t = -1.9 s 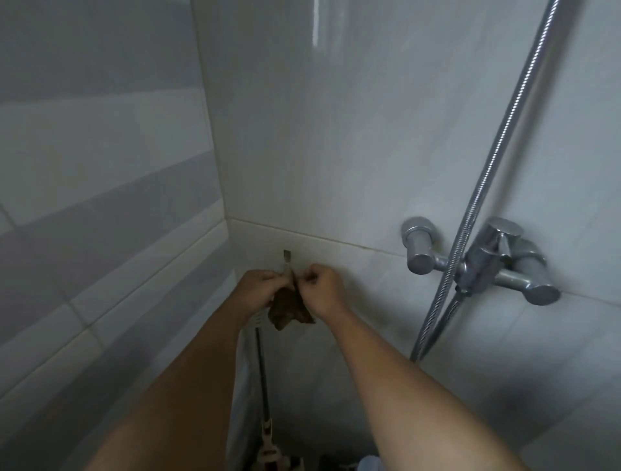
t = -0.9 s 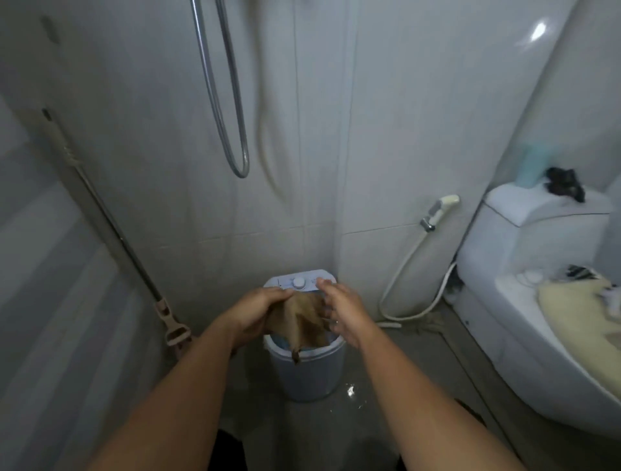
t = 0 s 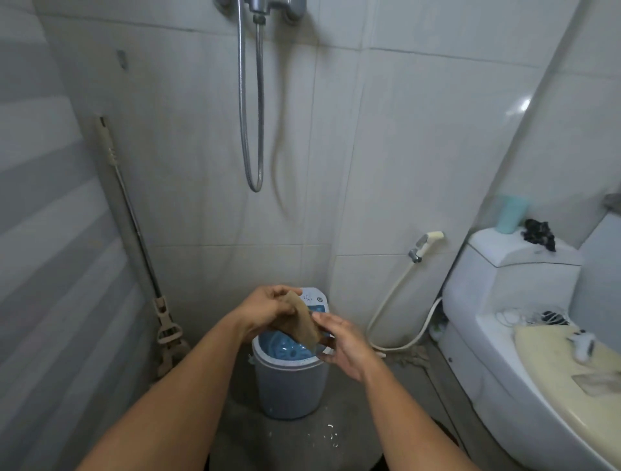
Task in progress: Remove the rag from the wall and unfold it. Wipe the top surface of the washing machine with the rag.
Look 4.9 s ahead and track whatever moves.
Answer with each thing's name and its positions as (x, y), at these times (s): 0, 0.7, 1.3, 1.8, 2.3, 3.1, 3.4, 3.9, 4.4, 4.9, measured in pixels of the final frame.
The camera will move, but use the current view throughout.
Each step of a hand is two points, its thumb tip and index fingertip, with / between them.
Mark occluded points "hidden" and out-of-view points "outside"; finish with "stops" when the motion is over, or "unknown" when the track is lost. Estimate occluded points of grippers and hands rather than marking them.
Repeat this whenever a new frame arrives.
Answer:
brown rag: (301, 323) (307, 324) (303, 313) (309, 321) (310, 329) (312, 336) (296, 355) (268, 282) (262, 292) (261, 298)
left hand: (291, 315)/(303, 297) (297, 314)/(289, 314) (300, 294)/(302, 308) (304, 304)/(305, 293) (303, 311)/(303, 312) (290, 311)/(284, 317) (256, 340)/(253, 345) (242, 337)/(242, 337) (250, 334)/(252, 343) (250, 333)/(253, 345)
right hand: (310, 317)/(305, 318) (312, 324)/(317, 316) (310, 304)/(303, 312) (318, 311)/(309, 314) (320, 314)/(309, 319) (306, 331)/(300, 335) (292, 354)/(291, 352) (267, 281)/(266, 283) (263, 292)/(263, 291) (263, 301)/(263, 295)

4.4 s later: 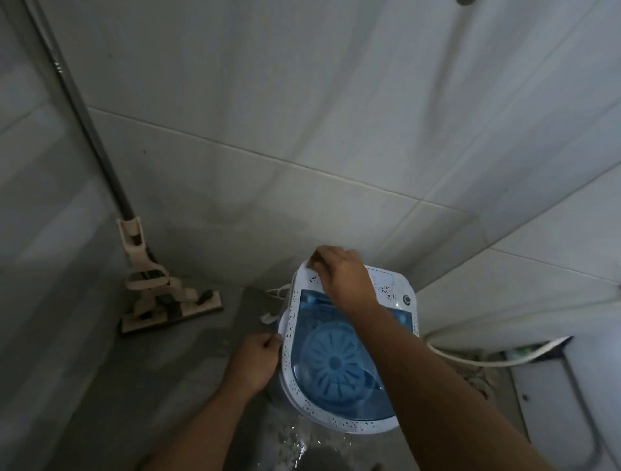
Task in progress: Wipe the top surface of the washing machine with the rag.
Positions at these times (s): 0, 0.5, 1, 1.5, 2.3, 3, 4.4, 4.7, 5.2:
brown rag: (314, 260) (311, 272) (319, 260) (323, 256) (326, 265) (329, 277) (317, 267) (369, 260) (386, 280)
left hand: (279, 334)/(279, 360) (279, 333)/(279, 355) (278, 335)/(279, 357) (278, 338)/(288, 331) (280, 333)/(291, 308) (280, 332)/(294, 308) (280, 334)/(291, 312) stops
right hand: (316, 262)/(316, 256) (313, 281)/(314, 266) (320, 266)/(320, 256) (324, 261)/(324, 246) (329, 277)/(330, 261) (332, 293)/(331, 279) (320, 278)/(319, 266) (374, 262)/(369, 255) (387, 291)/(387, 280)

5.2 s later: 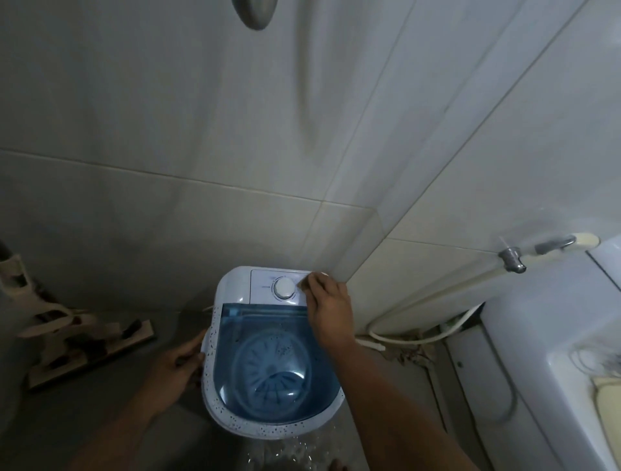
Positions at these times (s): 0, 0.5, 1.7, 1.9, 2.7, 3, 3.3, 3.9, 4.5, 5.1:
brown rag: (308, 282) (311, 286) (304, 300) (309, 282) (303, 279) (277, 257) (215, 302) (243, 271) (248, 267) (296, 259)
right hand: (310, 292)/(309, 281) (314, 294)/(312, 285) (306, 306)/(302, 295) (311, 283)/(310, 278) (306, 282)/(305, 279) (281, 259)/(278, 257) (229, 308)/(219, 297) (254, 288)/(249, 270) (252, 286)/(250, 266) (296, 259)/(298, 253)

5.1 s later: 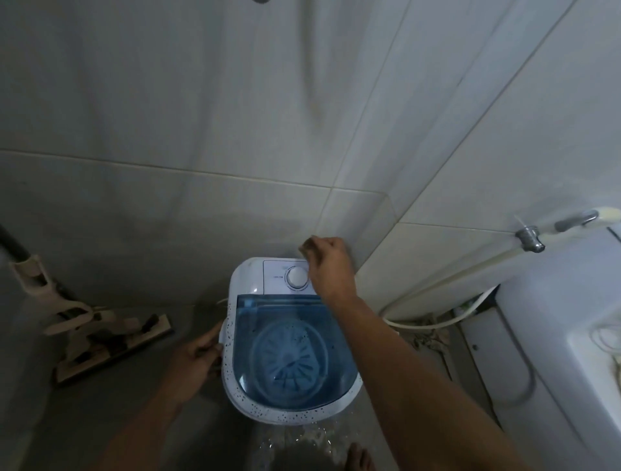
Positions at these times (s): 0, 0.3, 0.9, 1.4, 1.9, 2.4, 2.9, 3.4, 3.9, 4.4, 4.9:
brown rag: (307, 247) (255, 259) (237, 273) (244, 256) (266, 248) (240, 282) (340, 262) (351, 279) (340, 291) (343, 266) (376, 313)
right hand: (307, 247)/(309, 241) (264, 277)/(257, 257) (244, 284)/(235, 271) (251, 264)/(243, 255) (270, 253)/(268, 239) (253, 297)/(240, 281) (338, 260)/(337, 258) (351, 278)/(352, 269) (346, 304)/(339, 285) (340, 268)/(340, 271) (376, 300)/(377, 302)

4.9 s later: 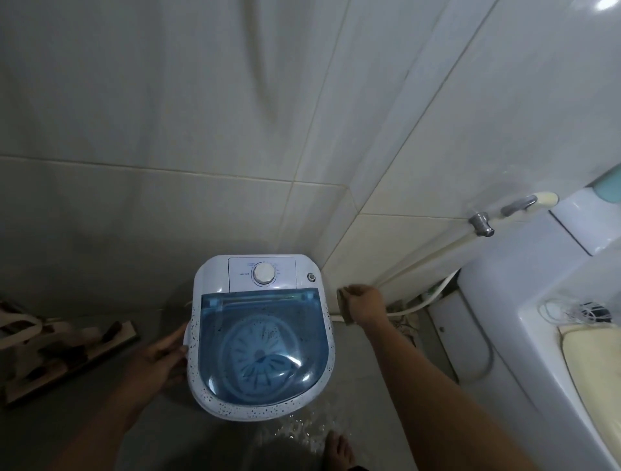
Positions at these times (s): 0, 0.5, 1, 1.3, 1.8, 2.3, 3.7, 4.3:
brown rag: (344, 304) (330, 313) (312, 292) (328, 288) (290, 281) (310, 268) (215, 259) (256, 248)
right hand: (343, 292)/(345, 293) (326, 312)/(328, 302) (309, 288)/(309, 287) (329, 281)/(328, 283) (298, 295)/(287, 284) (312, 270)/(309, 264) (224, 270)/(217, 257) (259, 252)/(256, 245)

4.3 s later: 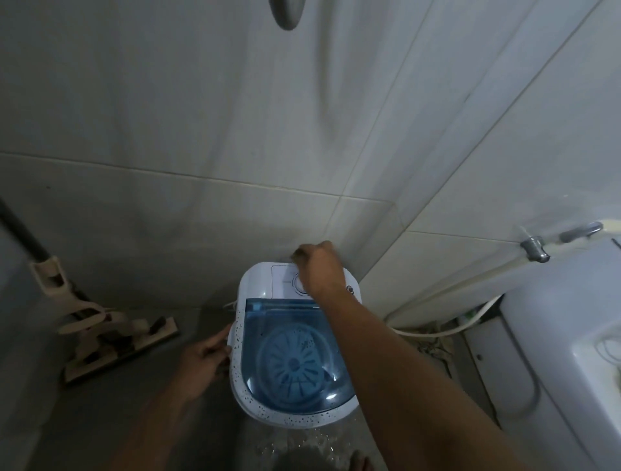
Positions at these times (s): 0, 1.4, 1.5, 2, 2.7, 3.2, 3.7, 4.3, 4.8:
brown rag: (299, 256) (370, 384) (375, 373) (371, 388) (359, 394) (359, 410) (312, 414) (254, 408) (268, 417)
right hand: (302, 261)/(299, 253) (368, 381)/(369, 366) (372, 362)/(373, 360) (370, 391)/(380, 367) (358, 409)/(363, 384) (359, 426)/(364, 398) (315, 431)/(315, 402) (256, 426)/(246, 402) (278, 439)/(264, 411)

